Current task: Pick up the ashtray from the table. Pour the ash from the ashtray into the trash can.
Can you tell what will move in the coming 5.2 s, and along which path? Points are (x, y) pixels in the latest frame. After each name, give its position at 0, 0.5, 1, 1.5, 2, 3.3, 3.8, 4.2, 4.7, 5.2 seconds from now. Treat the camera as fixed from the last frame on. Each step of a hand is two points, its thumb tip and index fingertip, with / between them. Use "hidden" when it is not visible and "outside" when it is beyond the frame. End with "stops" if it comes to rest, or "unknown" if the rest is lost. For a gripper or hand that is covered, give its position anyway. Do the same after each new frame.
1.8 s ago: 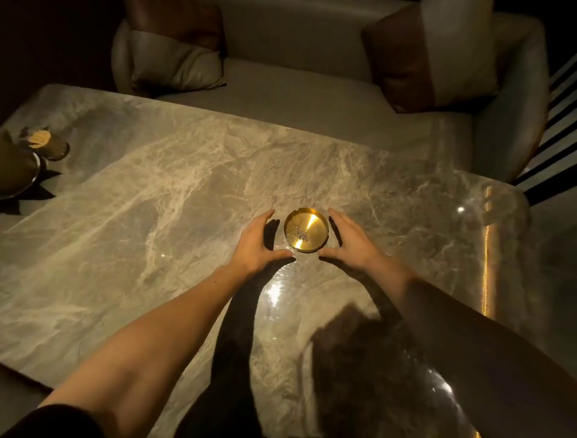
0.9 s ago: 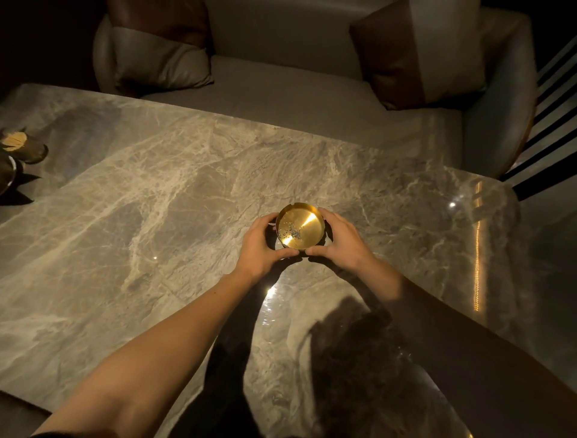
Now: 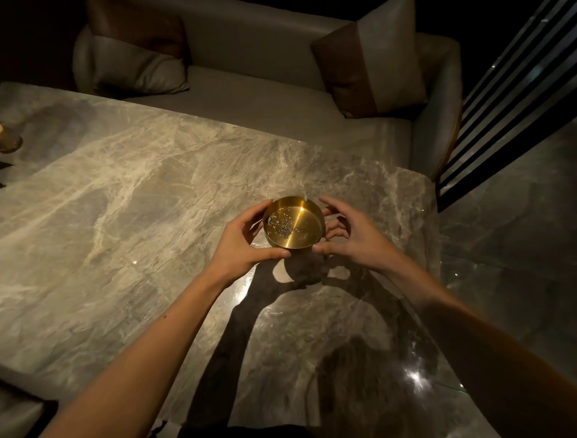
round gold metal ashtray: (294, 222) (294, 218) (280, 217) (368, 242) (514, 294) (475, 331) (436, 340) (413, 335) (403, 324) (396, 325)
left hand: (288, 257)/(275, 206) (283, 253)/(275, 200) (267, 251)/(264, 203) (365, 277)/(347, 228) (521, 327)/(486, 274) (476, 341)/(473, 326) (436, 345)/(423, 334) (412, 332)/(407, 329) (401, 320)/(390, 321) (386, 319)/(381, 318)
right hand: (314, 251)/(319, 202) (306, 250)/(317, 195) (292, 248)/(305, 199) (390, 279)/(401, 230) (529, 329)/(531, 282) (486, 342)/(479, 327) (446, 346)/(440, 338) (421, 336)/(417, 335) (411, 329)/(410, 330) (406, 334)/(402, 328)

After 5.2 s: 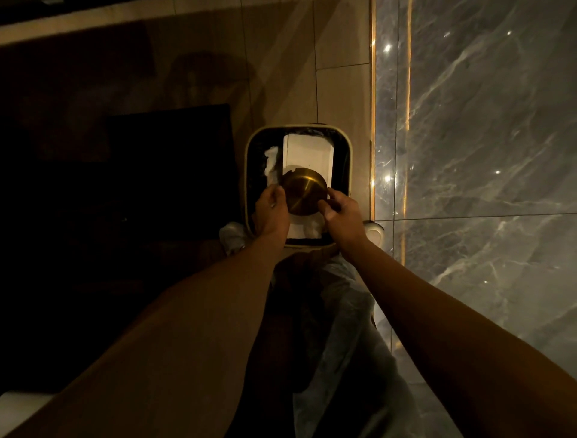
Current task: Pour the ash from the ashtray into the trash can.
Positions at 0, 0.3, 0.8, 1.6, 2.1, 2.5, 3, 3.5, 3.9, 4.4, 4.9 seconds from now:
round gold metal ashtray: (304, 191) (303, 191) (309, 189) (312, 192) (307, 194) (306, 196) (306, 196) (304, 199) (310, 198) (321, 189) (325, 183)
left hand: (279, 188)/(279, 184) (301, 209)/(282, 177) (317, 216)/(287, 163) (325, 222)/(297, 167) (330, 222)/(306, 173) (330, 224)/(305, 173) (329, 224)/(303, 175) (326, 229)/(302, 179) (327, 228)/(299, 175) (336, 213)/(308, 172) (313, 154)/(315, 168)
right hand: (322, 203)/(319, 191) (325, 203)/(318, 192) (328, 195)/(319, 185) (328, 192)/(331, 171) (317, 198)/(312, 164) (318, 200)/(314, 165) (319, 203)/(313, 169) (312, 210)/(306, 176) (321, 205)/(319, 171) (344, 182)/(339, 169) (354, 174)/(342, 169)

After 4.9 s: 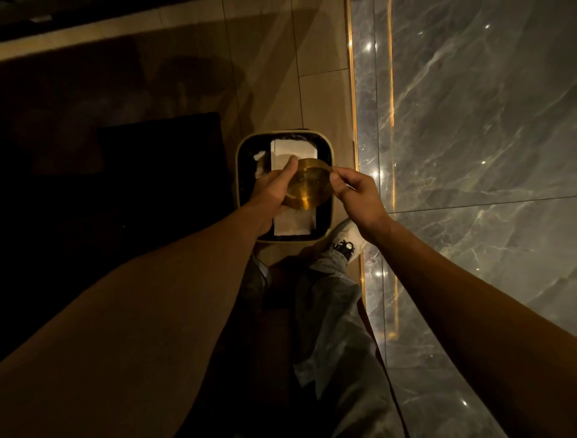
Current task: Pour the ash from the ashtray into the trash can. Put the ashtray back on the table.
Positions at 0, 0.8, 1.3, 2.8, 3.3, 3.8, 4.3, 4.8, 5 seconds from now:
round gold metal ashtray: (308, 183) (336, 156) hidden hidden hidden hidden hidden outside outside
left hand: (296, 158)/(299, 170) (332, 234)/(295, 103) unknown
right hand: (333, 174)/(323, 170) (392, 158)/(394, 119) unknown

